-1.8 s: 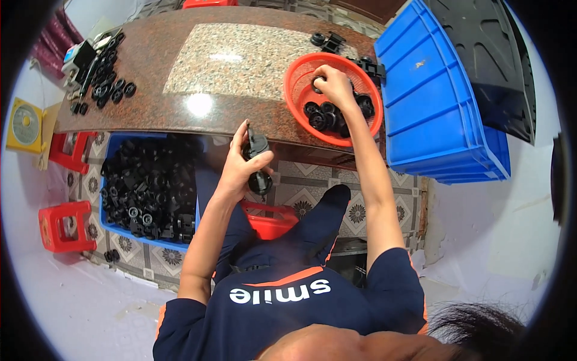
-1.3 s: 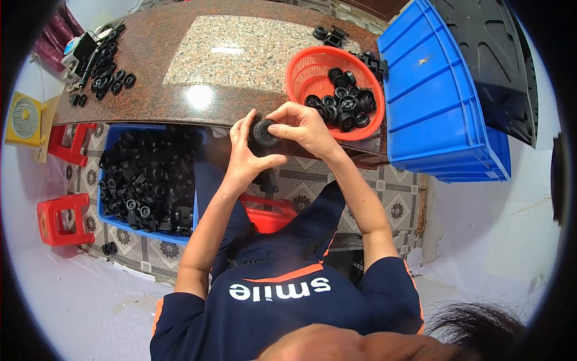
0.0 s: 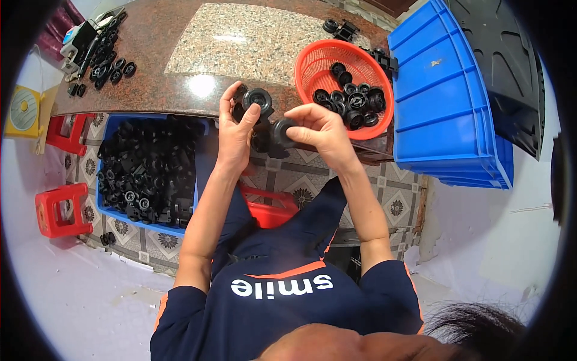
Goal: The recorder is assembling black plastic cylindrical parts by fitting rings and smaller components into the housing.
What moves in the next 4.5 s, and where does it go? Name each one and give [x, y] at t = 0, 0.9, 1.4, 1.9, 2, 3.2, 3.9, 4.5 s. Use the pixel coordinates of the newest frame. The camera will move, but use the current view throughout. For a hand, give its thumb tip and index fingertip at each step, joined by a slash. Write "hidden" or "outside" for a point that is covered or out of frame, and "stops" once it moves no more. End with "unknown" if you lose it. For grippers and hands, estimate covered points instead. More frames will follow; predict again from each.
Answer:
black plastic toy car chassis: [259, 126] [264, 137] [260, 173] [163, 168] [135, 175] hidden hidden hidden
black plastic toy car chassis: [383, 60] [383, 60] [383, 60] [383, 60] [383, 60] [383, 60] [371, 47] [354, 32]
black plastic wheel: [257, 102] [264, 117] [260, 156] hidden hidden hidden hidden hidden
black plastic wheel: [285, 133] [278, 156] [265, 192] hidden hidden hidden hidden hidden
left hand: [255, 103]/[238, 83] [280, 158]/[245, 102] [265, 165]/[230, 127] [169, 166]/[153, 164] [141, 170]/[126, 175] [292, 91]/[299, 75] [357, 71]/[357, 64] [370, 7]/[375, 14]
right hand: [291, 130]/[288, 115] [289, 150]/[289, 116] [271, 142]/[252, 125] [218, 174]/[217, 161] [221, 181]/[219, 176] [338, 175]/[340, 162] [379, 279]/[380, 276] [441, 102]/[439, 91]

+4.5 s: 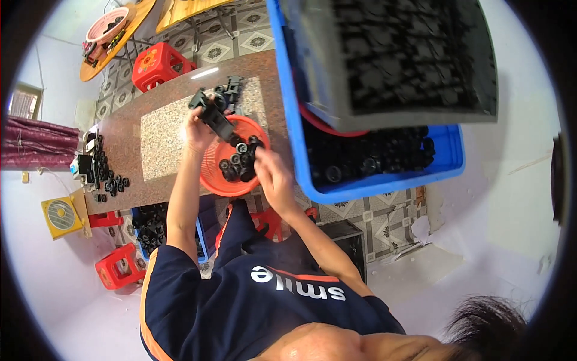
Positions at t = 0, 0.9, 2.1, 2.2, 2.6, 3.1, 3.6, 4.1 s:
black plastic toy car chassis: [213, 117] [175, 134] [196, 142] [190, 146] [166, 158] [165, 158] [185, 164] [183, 160]
black plastic wheel: hidden [163, 113] [182, 124] [175, 125] [157, 141] [148, 147] [171, 151] [171, 154]
left hand: [199, 108]/[214, 96] [150, 120]/[166, 111] [173, 127]/[185, 121] [167, 130]/[178, 123] [145, 145]/[156, 139] [141, 149]/[151, 141] [163, 153]/[173, 145] [173, 159]/[175, 145]
right hand: [254, 167]/[259, 151] [165, 112]/[167, 104] [186, 120]/[185, 113] [179, 122]/[179, 115] [156, 140]/[158, 130] [150, 145]/[151, 136] [175, 148]/[174, 141] [177, 149]/[177, 140]

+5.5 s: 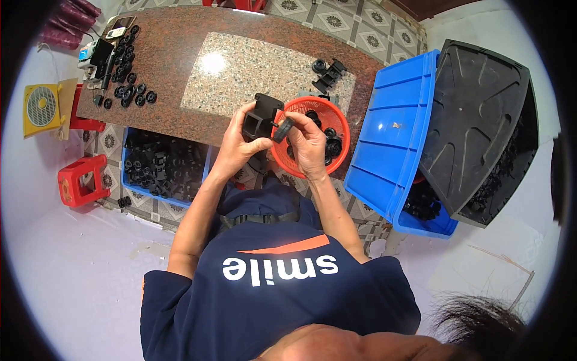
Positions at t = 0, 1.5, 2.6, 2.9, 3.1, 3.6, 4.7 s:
black plastic toy car chassis: [260, 126] [255, 115] [270, 121] [271, 128] [270, 138] [250, 150] [265, 145]
black plastic wheel: [283, 130] [249, 99] [272, 105] [278, 115] [270, 126] hidden hidden
black plastic wheel: hidden [318, 122] [273, 143] [277, 148] [274, 161] hidden hidden
black plastic wheel: hidden hidden hidden hidden hidden [305, 120] [273, 139]
left hand: [272, 142]/[255, 105] [248, 97]/[251, 101] [276, 133]/[245, 96] [281, 148]/[246, 100] [277, 154]/[239, 102] [248, 146]/[253, 127] [273, 151]/[259, 116]
right hand: [290, 127]/[287, 113] [316, 122]/[320, 116] [276, 138]/[279, 114] [281, 149]/[267, 128] [275, 164]/[268, 135] [296, 120]/[303, 111] [273, 144]/[280, 116]

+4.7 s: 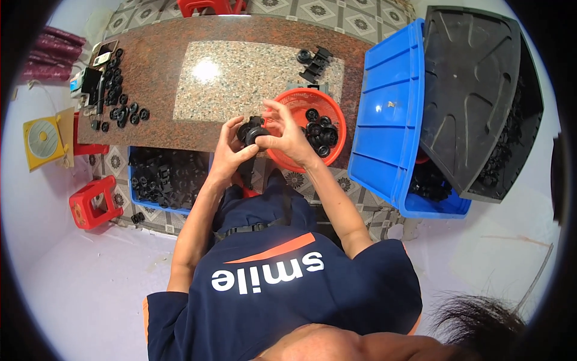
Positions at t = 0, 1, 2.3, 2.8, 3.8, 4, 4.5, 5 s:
black plastic toy car chassis: [250, 144] [239, 157] [231, 98] [231, 129] [168, 177] hidden hidden hidden
black plastic toy car chassis: [316, 64] [316, 64] [316, 64] [316, 64] [316, 64] [316, 64] [315, 64] [300, 83]
black plastic wheel: [257, 137] [239, 133] [233, 75] [229, 109] hidden hidden hidden hidden
black plastic wheel: hidden hidden [241, 112] [239, 142] hidden hidden hidden hidden
left hand: [258, 149]/[241, 116] [237, 134]/[236, 122] [228, 82]/[214, 70] [243, 141]/[218, 106] [176, 180]/[163, 187] [180, 181]/[175, 183] [202, 164]/[198, 158] [258, 112]/[257, 104]
right hand: [257, 143]/[261, 113] [297, 115]/[307, 107] [243, 113]/[243, 103] [246, 135]/[242, 119] [225, 174]/[225, 169] [273, 128]/[275, 122] [308, 75]/[318, 63] [299, 103]/[302, 83]

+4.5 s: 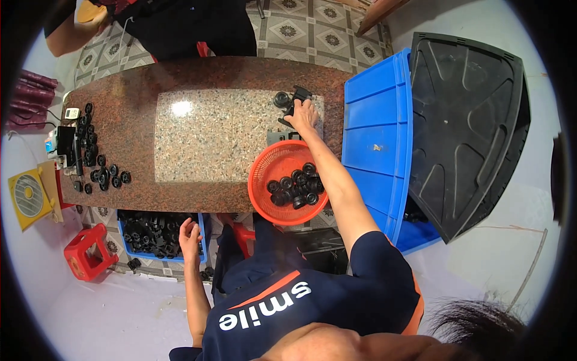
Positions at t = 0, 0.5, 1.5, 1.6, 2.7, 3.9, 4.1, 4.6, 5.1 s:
black plastic toy car chassis: [296, 106] [286, 144] [226, 193] [226, 194] [211, 218] [226, 230] [228, 235] [219, 211] [193, 214]
black plastic wheel: hidden hidden hidden hidden [212, 201] [230, 222] [229, 230] [254, 210] [204, 235]
left hand: [195, 225]/[190, 218] [247, 182]/[244, 168] [241, 207]/[210, 171] [241, 207]/[210, 171] [207, 206]/[212, 200] [231, 232]/[227, 198] [233, 238]/[224, 201] [156, 205]/[158, 168] [198, 213]/[199, 195]
right hand: [290, 117]/[299, 103] [287, 165]/[287, 141] [308, 170]/[310, 164] [308, 169]/[309, 163] [320, 194]/[335, 188] [237, 234]/[226, 195] [238, 242]/[224, 200] [255, 215]/[259, 192] [282, 172]/[285, 161]

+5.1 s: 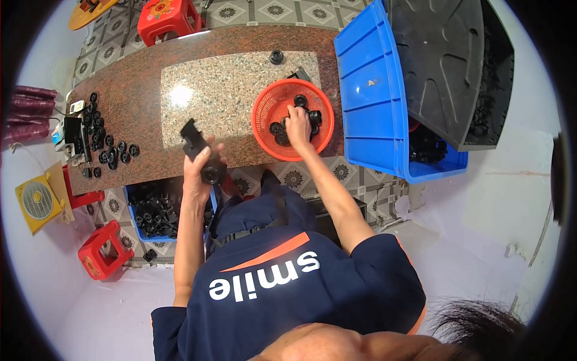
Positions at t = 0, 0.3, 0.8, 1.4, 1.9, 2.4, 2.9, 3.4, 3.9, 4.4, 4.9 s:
black plastic toy car chassis: [201, 152] [223, 154] [235, 145] [235, 150] [244, 164] [228, 157] [227, 150] [233, 163] [234, 176] [247, 169] [223, 148]
black plastic wheel: [213, 172] [226, 175] [241, 167] [236, 177] [243, 188] [224, 179] [216, 173] [217, 184] hidden hidden hidden
black plastic wheel: hidden [294, 113] [248, 135] [242, 145] [242, 152] [212, 146] [205, 141] [211, 147] hidden hidden hidden
black plastic wheel: hidden hidden hidden hidden hidden hidden [261, 117] [246, 144] [234, 159] [245, 151] [212, 131]
left hand: [205, 147]/[207, 136] [197, 140]/[232, 141] [220, 130]/[231, 122] [222, 135]/[230, 124] [243, 154]/[242, 136] [205, 142]/[233, 140] [201, 141]/[233, 134] [203, 148]/[237, 144] [227, 164]/[229, 137] [236, 150]/[241, 144] [205, 130]/[211, 129]
right hand: [285, 120]/[286, 109] [294, 114]/[297, 109] [250, 142]/[252, 123] [241, 150]/[246, 133] [248, 161]/[243, 119] [295, 100]/[293, 96] [266, 112]/[263, 103] [251, 137]/[247, 128] [240, 160]/[244, 145] [268, 119]/[256, 117] [272, 115]/[274, 109]

